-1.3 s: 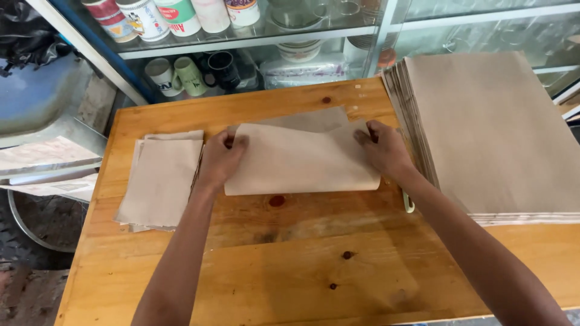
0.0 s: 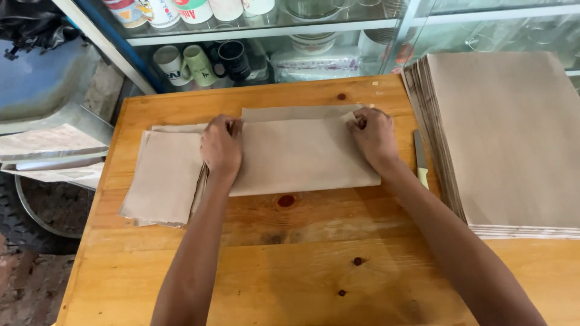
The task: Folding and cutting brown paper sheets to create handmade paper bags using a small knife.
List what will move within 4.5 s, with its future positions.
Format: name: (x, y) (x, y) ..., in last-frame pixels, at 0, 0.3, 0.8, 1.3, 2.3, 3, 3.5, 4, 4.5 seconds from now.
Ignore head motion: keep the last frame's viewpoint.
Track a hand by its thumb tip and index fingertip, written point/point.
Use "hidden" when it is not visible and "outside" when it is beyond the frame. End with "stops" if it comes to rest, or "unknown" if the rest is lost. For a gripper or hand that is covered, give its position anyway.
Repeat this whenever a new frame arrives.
brown paper sheet: (304, 152) (307, 149) (316, 154) (313, 151) (312, 149) (309, 101) (314, 109) (321, 115) (320, 122)
left hand: (239, 122)/(234, 126) (254, 119)/(246, 119) (262, 119)/(251, 102) (257, 115)/(251, 112) (245, 116)/(246, 118) (217, 80)/(209, 71) (229, 83)/(220, 71) (230, 87)/(221, 77) (231, 89)/(217, 77)
right hand: (350, 125)/(355, 117) (354, 117)/(360, 113) (369, 118)/(368, 114) (363, 122)/(379, 101) (377, 107)/(375, 108) (410, 62)/(409, 56) (406, 60)/(408, 54) (412, 58)/(416, 53) (410, 60)/(413, 58)

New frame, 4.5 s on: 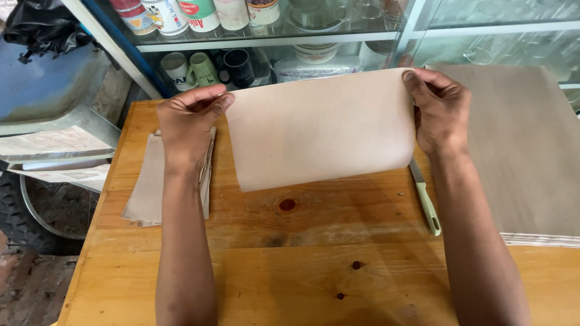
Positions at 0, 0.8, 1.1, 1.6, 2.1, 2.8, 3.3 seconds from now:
brown paper sheet: (322, 129) (317, 116) (315, 116) (315, 115) (315, 120) (315, 173) (313, 170)
left hand: (237, 96)/(224, 85) (229, 87)/(221, 79) (221, 85)/(219, 78) (219, 83)/(222, 80) (210, 84)/(217, 82) (246, 142)/(246, 144) (243, 139)/(245, 145)
right hand: (407, 72)/(410, 70) (412, 69)/(411, 69) (409, 70)/(407, 70) (409, 69)/(409, 67) (408, 72)/(405, 72) (365, 129)/(367, 128) (367, 130)/(365, 128)

